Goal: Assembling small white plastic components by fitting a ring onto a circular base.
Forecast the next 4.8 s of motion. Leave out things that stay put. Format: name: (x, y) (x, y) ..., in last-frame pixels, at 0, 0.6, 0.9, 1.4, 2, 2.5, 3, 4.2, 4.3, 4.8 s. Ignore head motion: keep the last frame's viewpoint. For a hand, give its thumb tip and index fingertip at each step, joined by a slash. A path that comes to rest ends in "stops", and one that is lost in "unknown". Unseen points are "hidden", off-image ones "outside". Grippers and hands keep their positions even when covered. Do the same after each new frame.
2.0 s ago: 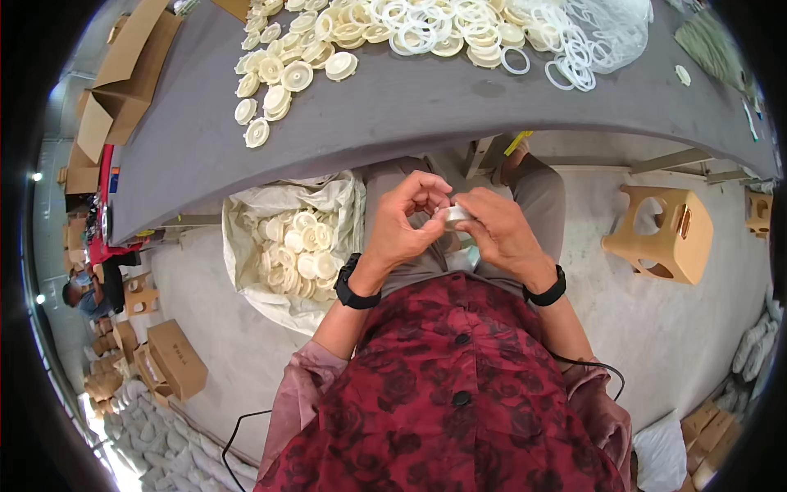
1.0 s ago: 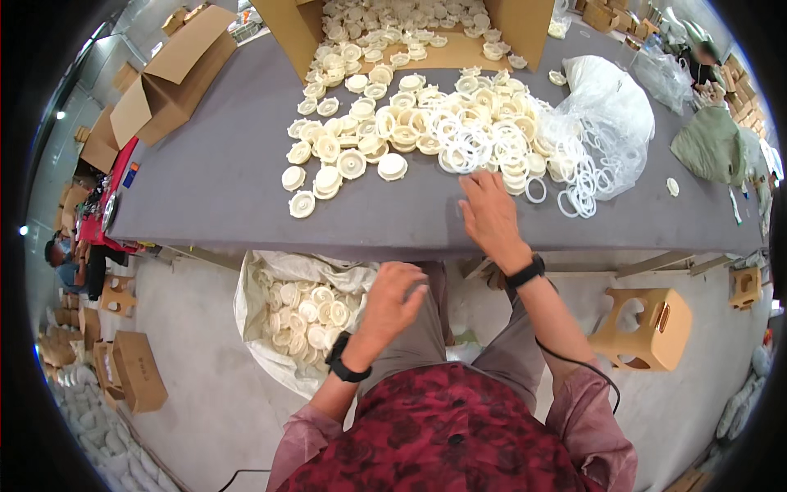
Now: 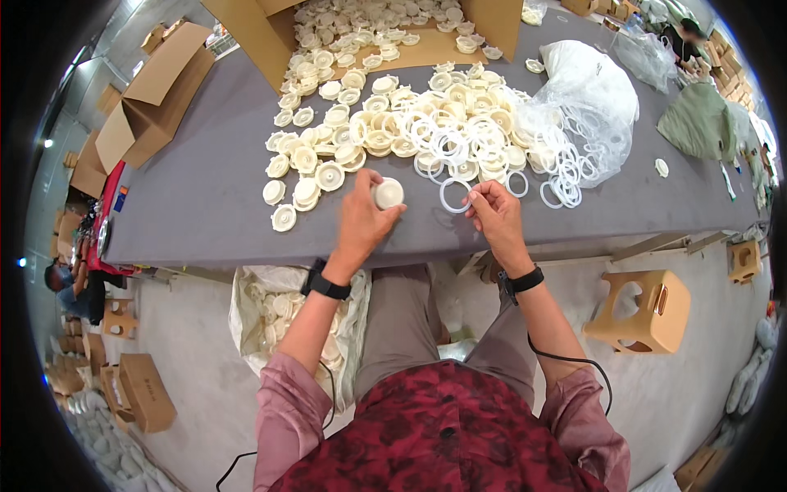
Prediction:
cream round plastic base: (389, 193) (439, 243) (449, 257) (449, 260) (451, 256) (451, 266) (447, 270) (444, 283) (444, 283) (445, 302)
white plastic ring: (456, 196) (442, 244) (449, 256) (449, 258) (449, 254) (449, 265) (444, 271) (442, 281) (442, 281) (443, 297)
left hand: (401, 206)/(380, 180) (448, 260)/(434, 228) (439, 258)/(437, 240) (433, 256)/(433, 248) (435, 264)/(431, 252) (433, 272)/(430, 250) (435, 280)/(428, 257) (430, 287)/(428, 267) (429, 287)/(427, 268) (427, 295)/(428, 283)
right hand: (473, 193)/(471, 197) (455, 261)/(455, 253) (469, 253)/(471, 248) (456, 280)/(456, 269) (464, 267)/(470, 258) (466, 276)/(466, 257) (462, 273)/(457, 259) (462, 273)/(459, 269) (462, 273)/(459, 268) (458, 287)/(453, 284)

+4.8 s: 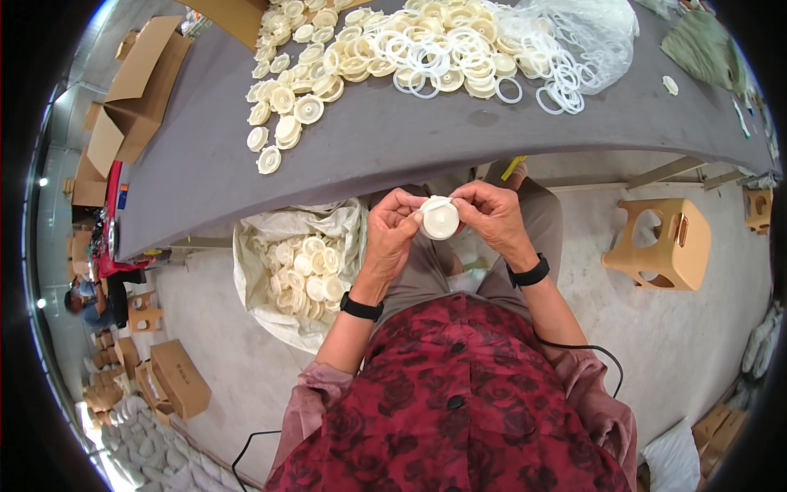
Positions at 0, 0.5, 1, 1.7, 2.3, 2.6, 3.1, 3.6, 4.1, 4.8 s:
cream round plastic base: (439, 218) (434, 209) (441, 198) (439, 193) (435, 228) (440, 244) (444, 223) (440, 244) (443, 229) (398, 254)
white plastic ring: (439, 215) (434, 209) (441, 198) (439, 193) (435, 227) (440, 243) (444, 223) (440, 242) (443, 228) (398, 254)
left hand: (421, 213)/(421, 201) (412, 204)/(418, 190) (440, 216)/(432, 176) (441, 213)/(423, 176) (412, 234)/(425, 204) (418, 246)/(433, 211) (426, 227)/(427, 201) (422, 244)/(427, 231) (426, 232)/(428, 211) (385, 255)/(391, 248)
right hand: (455, 203)/(450, 201) (456, 209)/(449, 201) (461, 198)/(453, 191) (451, 210)/(454, 178) (458, 227)/(450, 217) (459, 236)/(453, 232) (464, 222)/(456, 214) (461, 236)/(454, 226) (465, 227)/(458, 216) (429, 247)/(428, 227)

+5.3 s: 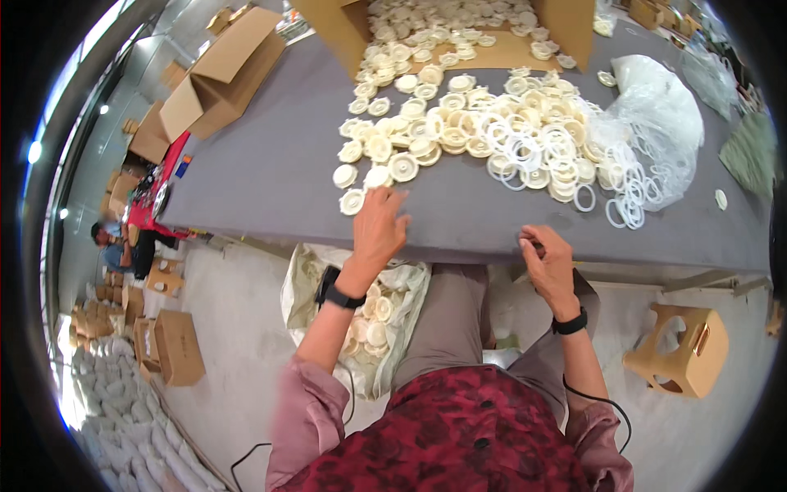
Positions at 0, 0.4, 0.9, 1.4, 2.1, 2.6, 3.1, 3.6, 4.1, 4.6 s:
cream round plastic base: (402, 166) (400, 168) (467, 230) (494, 258) (489, 272) (489, 277) (494, 285) (491, 283) (493, 279) (490, 285)
white plastic ring: (514, 178) (514, 178) (519, 193) (495, 261) (490, 273) (507, 286) (497, 291) (493, 292) (493, 281) (490, 286)
left hand: (404, 219)/(401, 200) (401, 181)/(401, 178) (455, 235)/(459, 227) (481, 263)/(484, 253) (480, 278)/(484, 267) (477, 276)/(484, 275) (487, 287)/(490, 285) (470, 275)/(483, 275) (474, 278)/(486, 274) (473, 286)/(482, 275)
right hand: (527, 242)/(527, 230) (518, 210)/(517, 201) (522, 210)/(523, 206) (500, 281)/(501, 266) (506, 294)/(503, 283) (525, 272)/(521, 273) (512, 274)/(511, 277) (509, 283)/(509, 283) (501, 301)/(502, 288) (508, 294)/(512, 288)

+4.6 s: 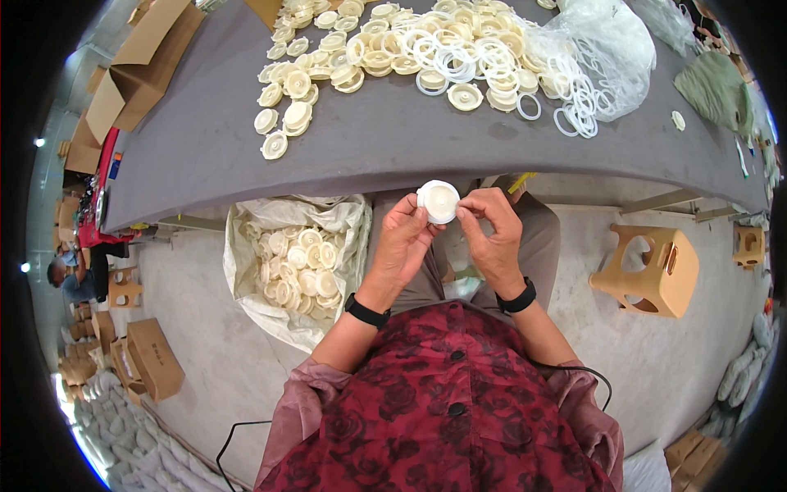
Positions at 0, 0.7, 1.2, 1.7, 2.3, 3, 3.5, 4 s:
cream round plastic base: (438, 202) (436, 216) (440, 235) (435, 210) (432, 235) (434, 243) (444, 235) (451, 204)
white plastic ring: (438, 203) (436, 215) (440, 231) (435, 210) (432, 231) (434, 243) (444, 234) (451, 204)
left hand: (419, 208)/(427, 197) (419, 218)/(427, 214) (425, 228)/(433, 224) (416, 216)/(422, 195) (423, 230)/(431, 219) (429, 239)/(429, 233) (431, 240)/(441, 211) (455, 225)/(448, 195)
right hand: (460, 212)/(463, 205) (456, 208)/(454, 199) (453, 225)/(449, 218) (457, 214)/(451, 209) (453, 230)/(445, 219) (446, 235)/(446, 224) (465, 217)/(468, 211) (471, 207)/(467, 202)

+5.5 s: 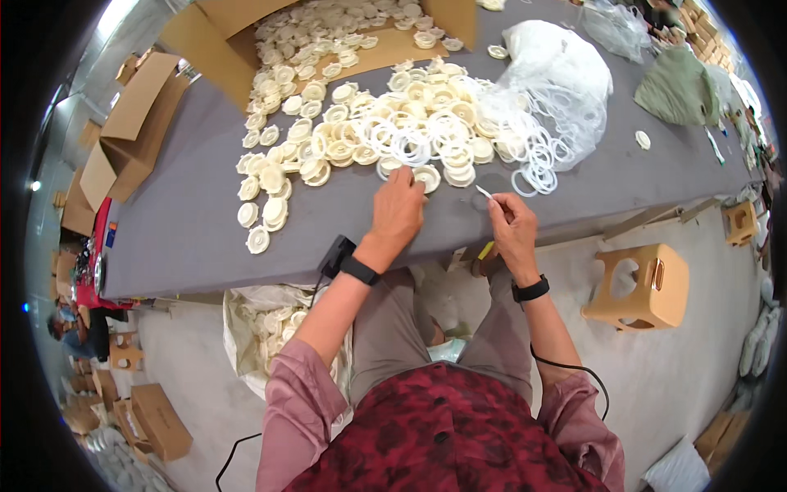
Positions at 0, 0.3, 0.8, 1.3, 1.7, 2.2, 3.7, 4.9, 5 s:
cream round plastic base: (425, 180) (429, 202) (432, 263) (420, 274) (420, 282) (422, 304) (414, 289) (419, 308) (415, 311)
white plastic ring: (486, 193) (478, 212) (436, 271) (421, 276) (420, 283) (422, 302) (414, 290) (418, 308) (415, 311)
left hand: (422, 201)/(422, 189) (429, 216)/(423, 215) (420, 269)/(424, 263) (410, 277)/(415, 272) (413, 284)/(416, 279) (408, 296)/(412, 302) (427, 301)/(416, 276) (402, 310)/(406, 289) (400, 310)/(404, 291)
right hand: (494, 202)/(492, 201) (490, 210)/(485, 208) (449, 255)/(446, 254) (435, 295)/(429, 280) (446, 288)/(447, 278) (446, 296)/(438, 281) (429, 294)/(430, 280) (441, 295)/(435, 295) (441, 300)/(436, 298)

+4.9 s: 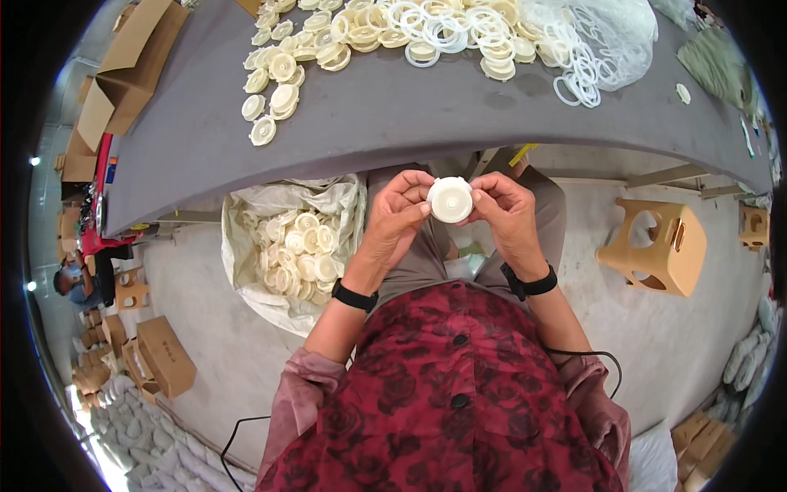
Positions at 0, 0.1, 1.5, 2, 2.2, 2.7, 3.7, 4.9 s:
cream round plastic base: (498, 68) (498, 68) (498, 68) (476, 103) (476, 104) (478, 105) (488, 109) (489, 110)
white plastic ring: hidden hidden hidden (482, 83) (477, 101) (478, 103) (491, 108) (490, 110)
white plastic ring: hidden hidden hidden (476, 78) (454, 80) stops
left hand: (428, 204)/(433, 181) (425, 205)/(430, 184) (480, 99)/(472, 78) (476, 115)/(462, 92) (468, 118)/(457, 96) (458, 110)/(455, 102) (479, 124)/(466, 92) (491, 124)/(483, 96)
right hand: (474, 192)/(466, 192) (473, 198)/(467, 196) (523, 79)/(526, 66) (500, 109)/(499, 89) (500, 103)/(498, 83) (498, 107)/(484, 92) (512, 109)/(512, 101) (505, 105)/(505, 106)

